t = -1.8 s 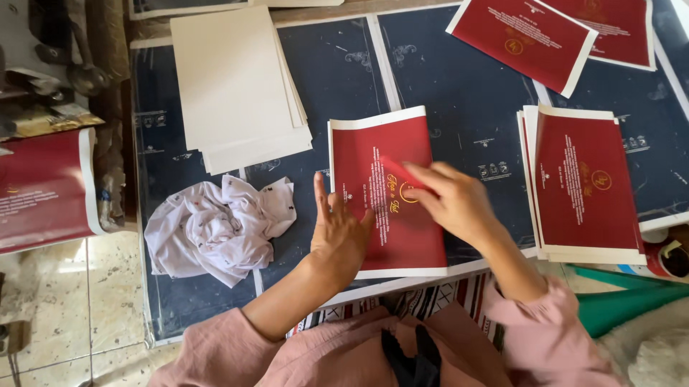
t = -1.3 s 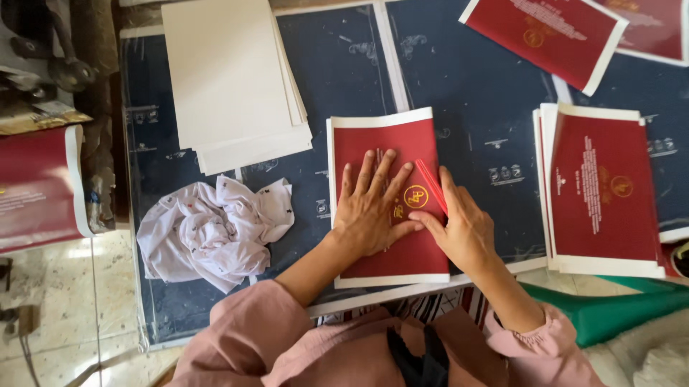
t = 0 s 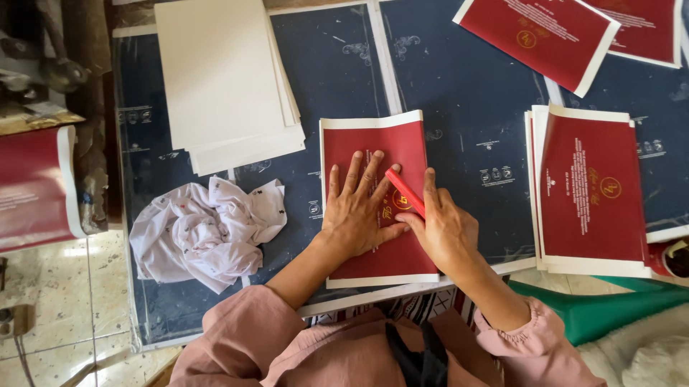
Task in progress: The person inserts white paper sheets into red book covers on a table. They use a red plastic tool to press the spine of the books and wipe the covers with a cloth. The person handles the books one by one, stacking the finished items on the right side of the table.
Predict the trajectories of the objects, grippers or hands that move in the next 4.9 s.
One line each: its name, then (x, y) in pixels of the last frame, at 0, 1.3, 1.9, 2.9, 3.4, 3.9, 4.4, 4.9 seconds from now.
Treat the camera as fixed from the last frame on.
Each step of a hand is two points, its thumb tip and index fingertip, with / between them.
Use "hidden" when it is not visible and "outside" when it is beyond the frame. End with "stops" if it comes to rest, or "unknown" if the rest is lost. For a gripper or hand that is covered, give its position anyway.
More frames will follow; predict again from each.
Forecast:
red plastic stick tool: (417, 202) (458, 231) (425, 151) (488, 145) stops
crumpled white cloth: (207, 233) (207, 233) (207, 233) (282, 228) (331, 215) (359, 182) (379, 101) (168, 212)
red printed book cover: (378, 201) (358, 203) (370, 197) (372, 197) (373, 201) (396, 192) (397, 204) (397, 242)
left hand: (408, 231)/(397, 167) (394, 200)/(384, 158) (416, 308)/(407, 275) (311, 251)/(321, 244) (381, 245)/(377, 207) (401, 238)/(414, 202) (420, 150)/(419, 109) (230, 223)/(194, 186)
right hand: (397, 219)/(427, 171) (449, 237)/(445, 225) (413, 146)/(395, 137) (397, 240)/(413, 193) (396, 247)/(412, 197) (394, 248)/(417, 200) (394, 248)/(418, 195) (396, 270)/(417, 215)

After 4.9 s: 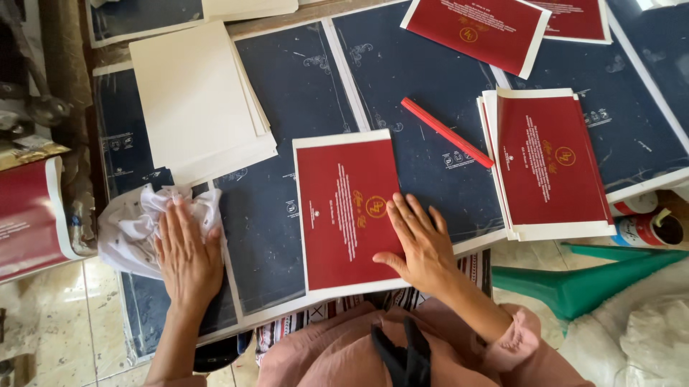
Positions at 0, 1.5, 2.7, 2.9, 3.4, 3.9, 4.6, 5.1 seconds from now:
red plastic stick tool: (447, 132) (447, 132) (447, 132) (447, 132) (447, 132) (441, 127) (438, 193) (460, 195)
crumpled white cloth: (156, 228) (167, 239) stops
red printed book cover: (350, 212) (553, 154) (550, 160) stops
red printed book cover: (476, 26) (476, 26) (356, 213) (354, 212) (482, 73) (486, 25) stops
red printed book cover: (571, 17) (571, 17) (571, 17) (322, 124) (322, 128) (321, 133) (340, 151) (371, 166)
left hand: (213, 229)/(177, 200) (293, 243)/(278, 214) (246, 225)/(241, 203) (285, 199)/(288, 178) (291, 203)/(293, 182) (282, 196)/(275, 190) (381, 207)/(376, 209) (395, 220)/(391, 219)
right hand: (375, 257)/(388, 204) (602, 161)/(620, 151) (409, 202)/(380, 199) (396, 217)/(376, 214) (502, 117)/(510, 96) (438, 138)/(456, 117) (416, 220)/(419, 217) (438, 218)/(440, 213)

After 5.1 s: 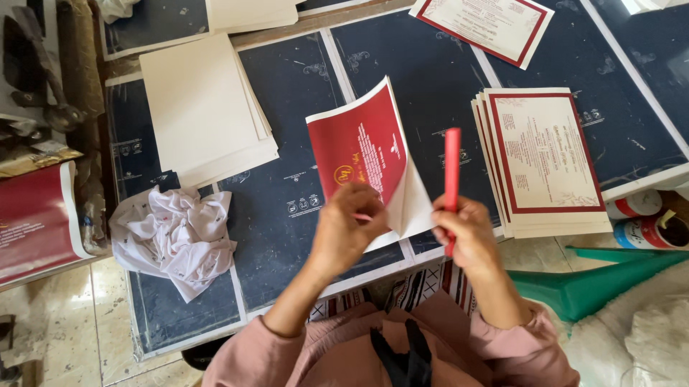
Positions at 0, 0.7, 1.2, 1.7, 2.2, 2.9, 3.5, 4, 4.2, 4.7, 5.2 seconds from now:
red plastic stick tool: (451, 191) (521, 210) (523, 214) (425, 218) (390, 219) (376, 227) (378, 234) (415, 292) (464, 278) (324, 303) (321, 306)
red printed book cover: (361, 161) (349, 192) (349, 192) (349, 192) (349, 192) (349, 192) (360, 190) (364, 201) (368, 203) (267, 229) (263, 223)
white paper sheet: (199, 102) (199, 102) (196, 96) (273, 106) (338, 179) (337, 195) (337, 200) (342, 201) (343, 200) hidden hidden
left hand: (387, 216)/(384, 214) (237, 183)/(191, 173) (205, 145)/(147, 138) (248, 196)/(227, 182) (301, 256)/(294, 222) (305, 256)/(300, 223) (309, 259)/(310, 217) (306, 257)/(310, 216) (306, 257)/(312, 216) (306, 245)/(262, 187) (311, 269)/(298, 210)
right hand: (432, 214)/(434, 210) (519, 223)/(534, 238) (518, 223)/(533, 224) (422, 223)/(426, 213) (397, 237)/(406, 215) (394, 239)/(395, 214) (392, 238)/(392, 229) (406, 296)/(403, 280) (437, 290)/(438, 261) (333, 308)/(313, 271) (334, 318)/(312, 277)

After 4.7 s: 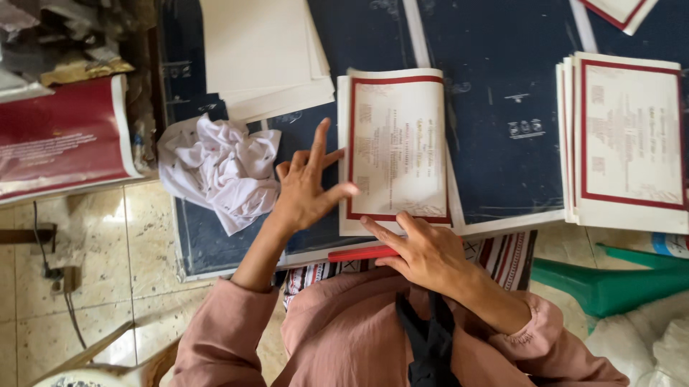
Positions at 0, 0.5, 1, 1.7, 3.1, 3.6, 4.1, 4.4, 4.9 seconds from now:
red plastic stick tool: (382, 252) (382, 256) (446, 227) (413, 198) (475, 62) (491, 66) stops
red printed book cover: (619, 11) (619, 11) (619, 11) (619, 11) (619, 11) (619, 11) (619, 11) (619, 11) outside
red printed book cover: (395, 151) (380, 149) (395, 141) (403, 133) (422, 145) (417, 160) (447, 204) outside (655, 138)
left hand: (362, 192)/(323, 123) (357, 218)/(352, 155) (352, 218)/(351, 155) (357, 221)/(334, 134) (388, 236)/(389, 186) (363, 237)/(409, 206) (357, 259)/(367, 218) (374, 188)/(359, 146) (371, 186)/(367, 158)
right hand: (378, 260)/(363, 220) (376, 270)/(359, 226) (460, 237)/(443, 224) (405, 194)/(390, 191) (480, 69)/(469, 49) (502, 65)/(503, 50) (510, 182)/(513, 173) outside (622, 37)/outside

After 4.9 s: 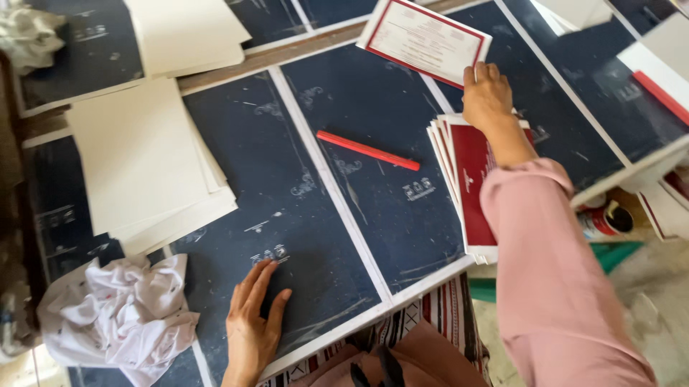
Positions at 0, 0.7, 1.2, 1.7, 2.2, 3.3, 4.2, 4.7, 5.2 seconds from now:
red plastic stick tool: (368, 151) (368, 151) (368, 151) (368, 151) (368, 151) (359, 205) (352, 302) (523, 210) (541, 246)
red printed book cover: (424, 43) (358, 115) (283, 259) (299, 255) (303, 256) (298, 271) (296, 245) (352, 223) (365, 217)
left hand: (285, 291)/(274, 264) (269, 292)/(277, 267) (247, 319)/(282, 298) (303, 332)/(303, 333) (302, 337)/(307, 336) (288, 350)/(287, 356) (288, 357)/(284, 354) (253, 328)/(249, 330) (156, 202)/(82, 192)
right hand: (465, 98)/(470, 67) (434, 194)/(429, 185) (323, 318)/(316, 306) (312, 342)/(315, 335) (318, 343)/(320, 342) (352, 227)/(358, 226) (355, 325)/(358, 329) (489, 230)/(490, 225) (516, 250)/(528, 251)

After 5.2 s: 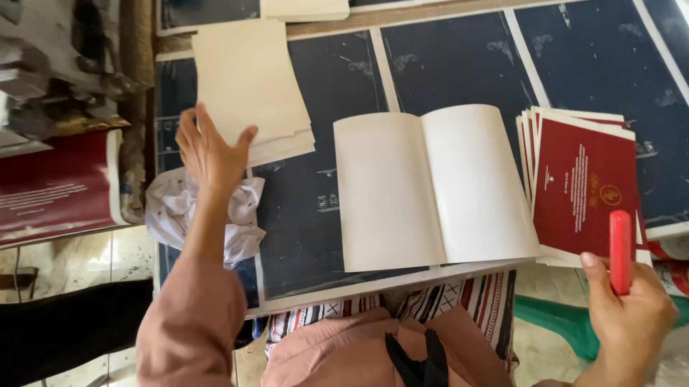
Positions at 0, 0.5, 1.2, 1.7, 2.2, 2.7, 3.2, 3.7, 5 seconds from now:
red plastic stick tool: (621, 256) (558, 236) (470, 214) (441, 218) (443, 225) (443, 269) (514, 300) (470, 311) (387, 312)
red printed book cover: (433, 188) (433, 188) (433, 188) (433, 188) (438, 184) (437, 188) (425, 207) (421, 206) (378, 210)
white paper sheet: (248, 84) (258, 64) (400, 177) (397, 182) (387, 191) (391, 192) (376, 207) (370, 207) hidden
left hand: (252, 128)/(198, 104) (209, 117)/(204, 118) (348, 246)/(350, 222) (348, 244)/(349, 218) (343, 246)/(357, 215) (367, 226)/(377, 207) (404, 254)/(406, 210) (398, 251)/(401, 210) (342, 271)/(330, 211)
right hand: (587, 256)/(601, 260) (529, 235)/(535, 235) (453, 228)/(464, 203) (440, 230)/(453, 210) (436, 227)/(440, 214) (449, 263)/(441, 254) (468, 302)/(474, 295) (435, 304)/(447, 290) (390, 295)/(344, 282)

